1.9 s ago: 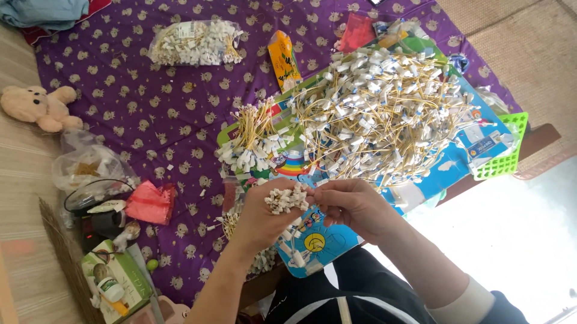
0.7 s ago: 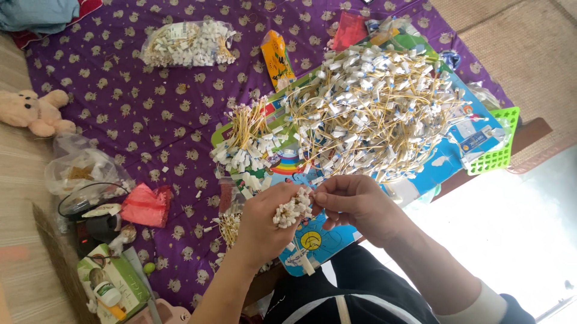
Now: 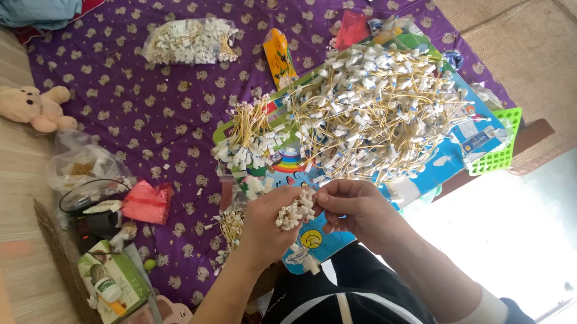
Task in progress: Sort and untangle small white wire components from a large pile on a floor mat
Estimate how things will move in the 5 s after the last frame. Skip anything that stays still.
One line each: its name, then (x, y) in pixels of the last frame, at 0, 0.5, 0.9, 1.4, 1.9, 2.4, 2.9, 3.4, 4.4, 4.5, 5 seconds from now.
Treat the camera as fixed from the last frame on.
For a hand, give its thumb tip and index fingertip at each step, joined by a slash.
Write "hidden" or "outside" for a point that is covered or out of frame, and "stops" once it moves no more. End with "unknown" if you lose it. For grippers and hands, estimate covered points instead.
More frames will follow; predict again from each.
bundle of yellow wires with white connectors: (293, 212) (296, 204) (257, 209) (261, 201) (261, 200) (294, 195) (292, 200) (292, 204) (263, 221) (254, 216) (227, 203)
left hand: (310, 211)/(310, 195) (311, 209)/(314, 195) (281, 188)/(275, 193) (290, 202)/(289, 187) (291, 197)/(278, 193) (315, 194)/(316, 181) (314, 195)/(318, 181) (313, 200)/(317, 185) (290, 207)/(285, 189) (275, 198)/(273, 183) (198, 166)/(219, 179)
right hand: (318, 199)/(317, 205) (312, 206)/(307, 206) (394, 168)/(403, 161) (435, 104)/(426, 105) (368, 147)/(361, 145) (320, 190)/(314, 192) (324, 194)/(322, 169) (321, 195)/(315, 196) (366, 176)/(360, 174) (370, 157)/(371, 157) (361, 158)/(363, 153)

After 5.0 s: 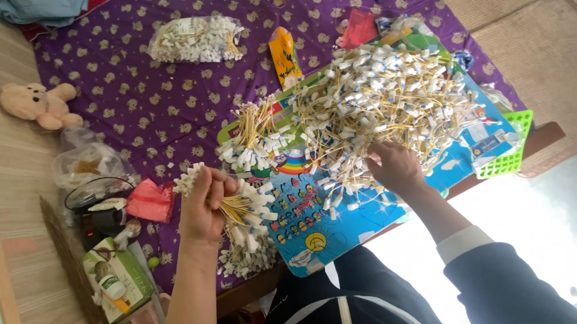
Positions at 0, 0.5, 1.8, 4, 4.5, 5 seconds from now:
bundle of yellow wires with white connectors: (230, 205) (264, 209) (291, 200) (276, 212) (270, 213) (267, 196)
left hand: (201, 168)/(222, 181) (296, 208)/(294, 211) (312, 196)/(313, 182) (290, 182)/(278, 202) (274, 186)/(264, 205) (293, 195)/(281, 188)
right hand: (366, 160)/(369, 154) (374, 173)/(377, 169) (322, 199)/(315, 183) unknown

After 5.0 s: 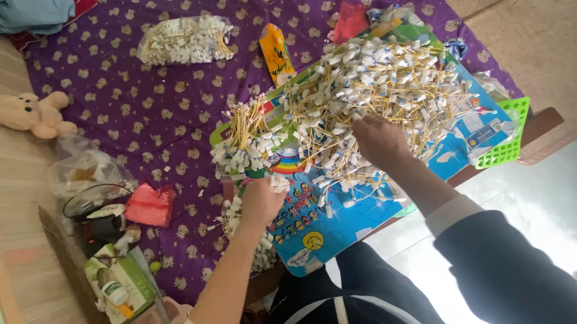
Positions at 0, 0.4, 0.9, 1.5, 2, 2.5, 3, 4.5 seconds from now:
bundle of yellow wires with white connectors: (261, 198) (264, 173) (271, 182) (275, 178) (274, 186) (277, 186) (293, 189) (322, 154)
left hand: (287, 196)/(276, 190) (299, 177)/(298, 173) (289, 176)/(281, 179) (296, 174)/(290, 170) (293, 176)/(286, 179) (310, 187)/(302, 180) (321, 198)/(321, 187) (337, 157)/(330, 144)
right hand: (356, 132)/(357, 134) (408, 82)/(402, 80) (370, 142)/(361, 143) (365, 161)/(361, 158) (359, 161)/(351, 156) (363, 173)/(358, 171) (363, 165)/(359, 166) (369, 162)/(356, 152)

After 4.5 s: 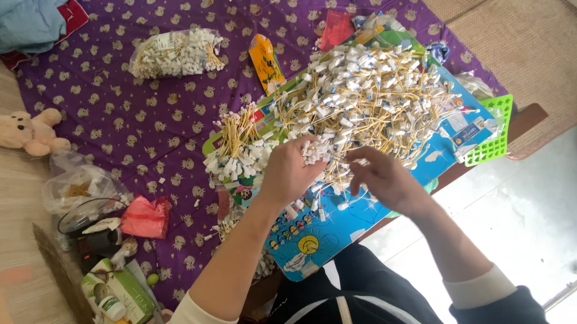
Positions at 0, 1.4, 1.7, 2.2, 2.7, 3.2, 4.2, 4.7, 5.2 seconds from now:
bundle of yellow wires with white connectors: (308, 162) (222, 151) (218, 154) (200, 183) (211, 282) (214, 270) hidden hidden hidden
sorted bunch of yellow wires with white connectors: (238, 144) (235, 152) (230, 154) (206, 186) (213, 285) (214, 273) hidden hidden hidden
small bunch of yellow wires with white connectors: hidden hidden hidden hidden hidden (358, 218) (372, 199) (376, 201) (372, 196)
left hand: (323, 164)/(315, 152) (247, 130)/(209, 112) (238, 134)/(209, 120) (192, 173)/(169, 170) (208, 266)/(192, 254) (201, 247)/(190, 237) (259, 124)/(259, 123) (54, 99)/(64, 81) (57, 130)/(44, 110)
right hand: (354, 168)/(342, 159) (383, 163)/(379, 157) (382, 164)/(378, 158) (376, 174)/(372, 168) (355, 185)/(344, 179) (344, 195)/(346, 188) (367, 182)/(365, 176) (377, 193)/(371, 189) (378, 197)/(371, 194)

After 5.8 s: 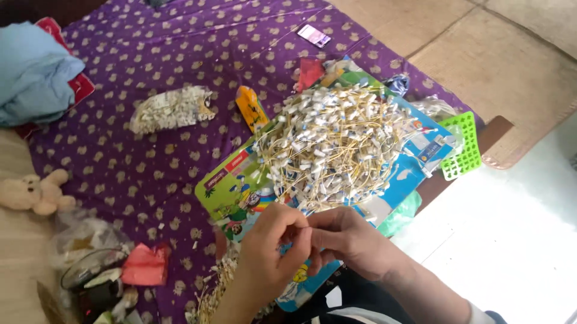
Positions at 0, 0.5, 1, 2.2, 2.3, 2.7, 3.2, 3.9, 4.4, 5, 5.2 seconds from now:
small bunch of yellow wires with white connectors: (305, 227) (305, 236) (301, 234) (297, 220) (294, 217) (247, 219) (263, 221) (271, 207) (273, 209) (272, 234) (272, 241)
left hand: (305, 229)/(305, 233) (304, 239)/(302, 240) (295, 236)/(299, 233) (299, 220)/(304, 210) (292, 219)/(295, 197) (255, 219)/(260, 223) (265, 221)/(262, 228) (266, 209)/(268, 218) (272, 211)/(275, 209) (276, 231)/(279, 229) (279, 240)/(281, 237)
right hand: (301, 239)/(294, 245) (309, 238)/(307, 239) (309, 226)/(305, 220) (298, 213)/(297, 217) (300, 211)/(296, 213) (334, 212)/(334, 202) (320, 193)/(322, 191) (296, 207)/(296, 209) (277, 207)/(277, 210) (286, 232)/(285, 234) (289, 232)/(288, 238)

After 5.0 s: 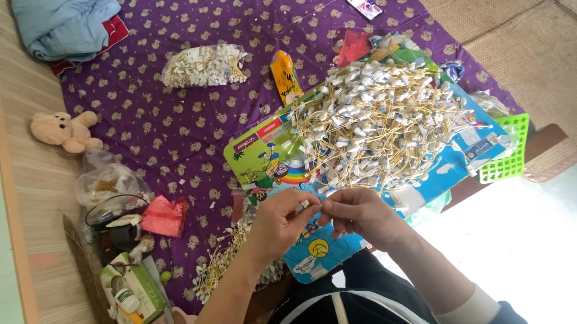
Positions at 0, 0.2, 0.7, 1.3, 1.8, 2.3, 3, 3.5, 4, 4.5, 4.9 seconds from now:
small bunch of yellow wires with white connectors: (308, 205) (307, 213) (314, 216) (271, 204) (262, 200) (291, 207) (320, 221) (305, 211) (309, 216) (313, 222) (315, 224)
left hand: (317, 202)/(320, 201) (317, 212)/(319, 210) (323, 213)/(325, 201) (276, 198)/(287, 215) (277, 192)/(275, 191) (308, 185)/(310, 207) (318, 220)/(315, 224) (311, 206)/(316, 208) (321, 204)/(321, 198) (326, 210)/(328, 204) (325, 206)/(328, 200)
right hand: (322, 207)/(318, 208) (324, 206)/(322, 213) (327, 205)/(323, 211) (311, 174)/(312, 172) (309, 172)/(315, 171) (312, 175)/(303, 168) (356, 231)/(353, 231) (325, 207)/(322, 211) (329, 202)/(322, 204) (332, 205)/(327, 211) (328, 203)/(322, 207)

